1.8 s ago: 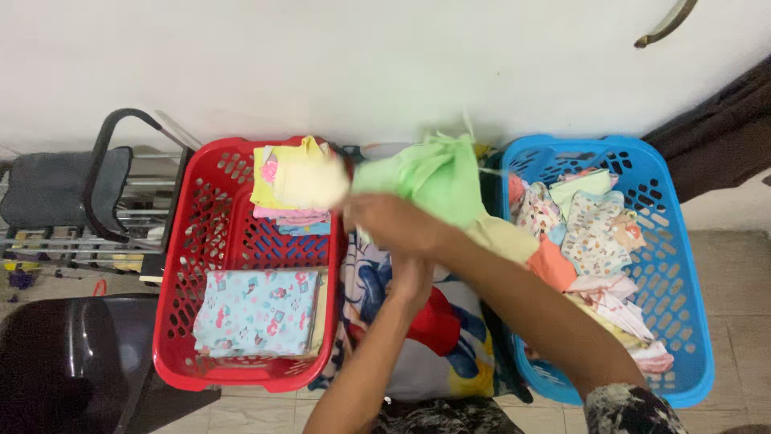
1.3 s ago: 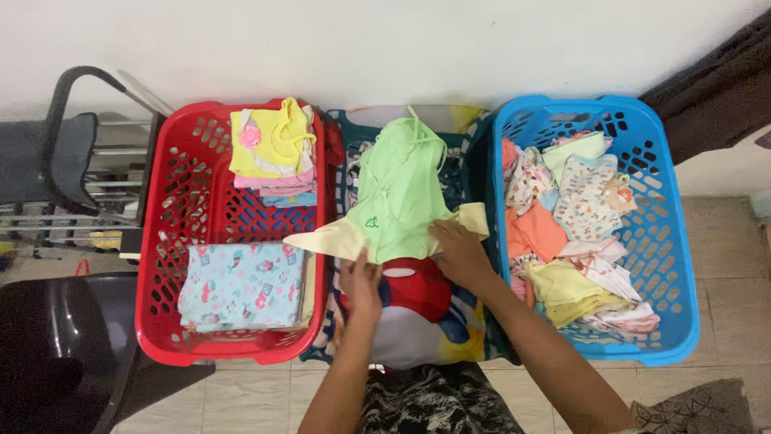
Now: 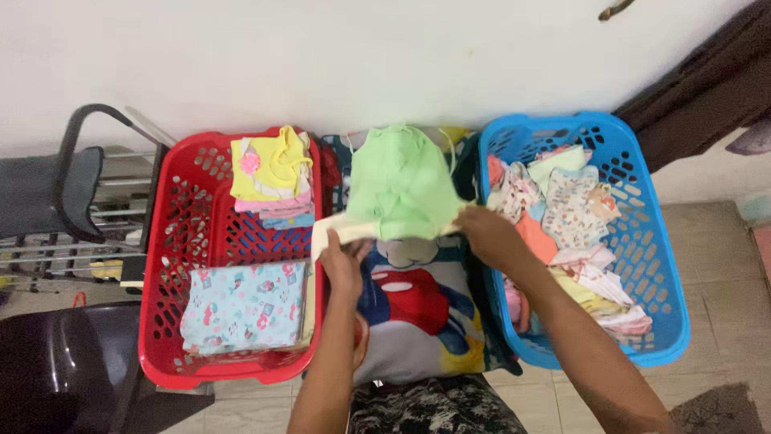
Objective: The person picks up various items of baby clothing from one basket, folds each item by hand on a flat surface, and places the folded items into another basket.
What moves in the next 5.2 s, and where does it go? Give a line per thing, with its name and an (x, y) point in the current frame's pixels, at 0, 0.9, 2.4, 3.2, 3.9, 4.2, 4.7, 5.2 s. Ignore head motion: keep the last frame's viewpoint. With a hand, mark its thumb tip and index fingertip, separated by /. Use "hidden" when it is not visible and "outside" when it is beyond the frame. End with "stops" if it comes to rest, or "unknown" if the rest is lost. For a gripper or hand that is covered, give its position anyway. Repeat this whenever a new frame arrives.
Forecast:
light green baby shirt with cream sleeves: (401, 187) (404, 232) (400, 217) (405, 243) (413, 235) (413, 231) (424, 218) (417, 229)
left hand: (330, 229)/(347, 221) (388, 301)/(361, 295) (417, 260)/(412, 239) (373, 289)/(344, 277) (395, 298)/(406, 291) (404, 309)/(413, 298) (403, 313)/(407, 301) (394, 298)/(377, 295)
right hand: (469, 231)/(456, 222) (455, 288)/(455, 284) (417, 233)/(426, 207) (351, 202)/(364, 190) (379, 187)/(373, 183) (386, 195)/(380, 181) (374, 205)/(370, 191) (348, 275)/(353, 265)

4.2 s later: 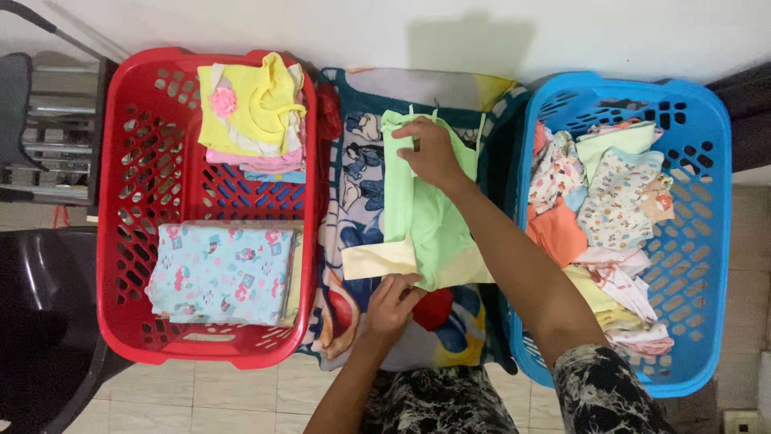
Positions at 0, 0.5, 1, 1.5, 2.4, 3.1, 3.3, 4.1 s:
light green baby shirt with cream sleeves: (429, 207) (445, 195) (433, 203) (426, 213) (439, 200) (434, 198) (429, 198) (424, 199)
left hand: (410, 295)/(421, 287) (409, 300)/(415, 289) (400, 282)/(381, 276) (391, 253)/(377, 239) (444, 214)/(435, 177) (495, 280)/(467, 223) (451, 247)/(432, 224) (402, 257)/(396, 250)
right hand: (400, 156)/(394, 138) (386, 172)/(383, 156) (349, 247)/(355, 236) (406, 165)/(398, 164) (492, 208)/(518, 173) (473, 239)/(484, 233) (448, 197)/(463, 191) (458, 163)/(466, 161)

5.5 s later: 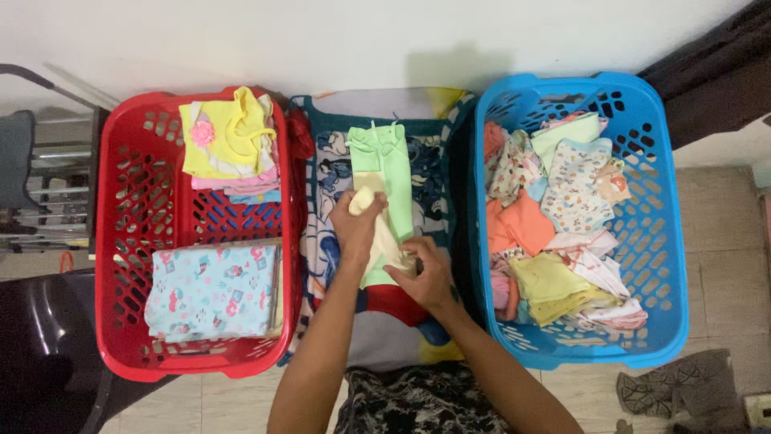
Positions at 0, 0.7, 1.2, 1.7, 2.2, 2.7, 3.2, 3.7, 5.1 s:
light green baby shirt with cream sleeves: (385, 205) (378, 206) (380, 207) (377, 204) (380, 245) (387, 236) (389, 237) (367, 246) (203, 122)
left hand: (380, 199)/(377, 196) (396, 192)/(377, 168) (384, 181)/(374, 167) (411, 245)/(402, 210) (346, 226)/(343, 212) (372, 234)/(365, 214) (404, 242)/(377, 207) (369, 268)/(352, 249) (241, 147)/(228, 110)
right hand: (388, 270)/(403, 249) (402, 246)/(409, 233) (394, 259)/(407, 233) (373, 154)/(393, 133) (410, 257)/(387, 248) (409, 272)/(397, 265) (410, 255)/(425, 233) (369, 255)/(384, 246) (254, 149)/(264, 120)

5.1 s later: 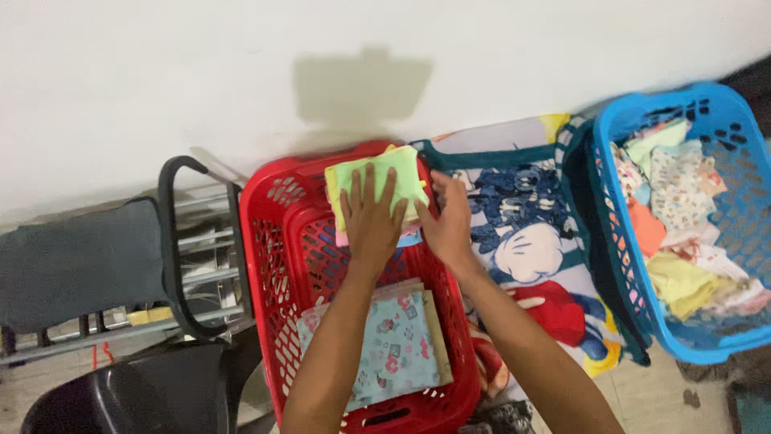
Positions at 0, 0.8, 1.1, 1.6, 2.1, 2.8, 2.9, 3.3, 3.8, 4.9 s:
white patterned baby vest with blue trim: (682, 187) (682, 187) (682, 187) (682, 187) (682, 187) (761, 241) outside (768, 278) (570, 325) (490, 230)
left hand: (404, 201)/(391, 168) (623, 323)/(622, 291) (760, 389)/outside outside (735, 263)/(724, 238) (758, 263)/(770, 231) outside (767, 294)/(752, 273) (528, 363)/(538, 350) (463, 273)/(456, 276)
right hand: (418, 201)/(433, 174) (619, 329)/(638, 312) (746, 381)/(762, 371) outside (670, 230)/(674, 220) (761, 231)/(765, 231) outside outside (608, 306)/(610, 301) (531, 238)/(529, 234)

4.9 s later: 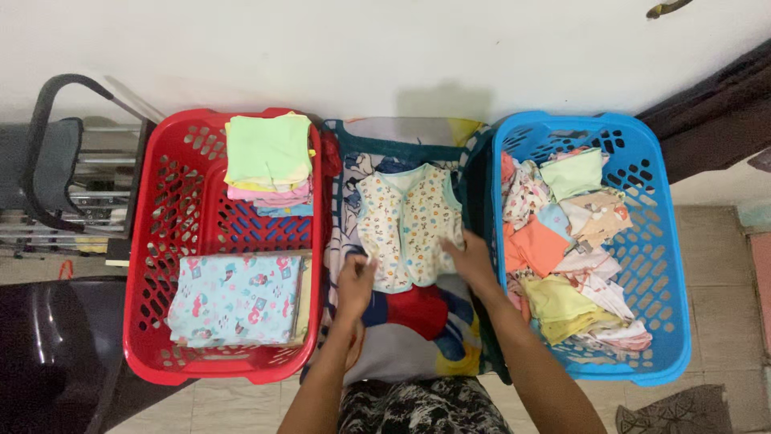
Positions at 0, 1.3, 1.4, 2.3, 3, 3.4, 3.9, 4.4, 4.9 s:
white patterned baby vest with blue trim: (408, 228) (417, 269) (416, 271) (399, 248) (400, 313) (401, 191) (411, 268) (401, 257) (406, 259)
left hand: (377, 265)/(371, 267) (383, 221)/(368, 208) (379, 219)/(373, 215) (384, 248)/(390, 237) (383, 316)/(383, 298) (381, 183)/(378, 173) (409, 326)/(408, 318) (382, 241)/(378, 238) (392, 251)/(365, 227)
right hand: (442, 243)/(446, 239) (442, 217)/(450, 200) (441, 220)/(446, 210) (404, 275)/(410, 261) (421, 318)/(425, 270) (426, 191)/(428, 177) (440, 327)/(437, 313) (412, 236)/(415, 222) (411, 249)/(414, 239)

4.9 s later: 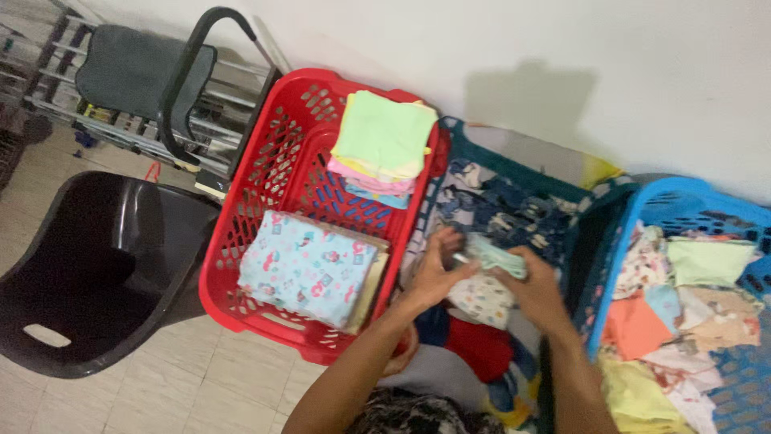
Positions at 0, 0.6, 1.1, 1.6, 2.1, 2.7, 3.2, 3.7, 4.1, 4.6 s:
white patterned baby vest with blue trim: (487, 280) (314, 180) (324, 160) (331, 153) (327, 157) (331, 157) (325, 152) stops
left hand: (473, 265)/(450, 230) (275, 203)/(316, 180) (319, 175)/(324, 159) (347, 180)/(343, 146) (341, 195)/(342, 149) (353, 186)/(350, 147) (334, 213)/(341, 181) (558, 427)/(613, 421) outside outside
right hand: (496, 271)/(500, 262) (337, 179)/(350, 167) (342, 155)/(348, 131) (352, 151)/(365, 119) (356, 152)/(369, 119) (359, 151)/(373, 117) (398, 237)/(418, 217) outside outside outside

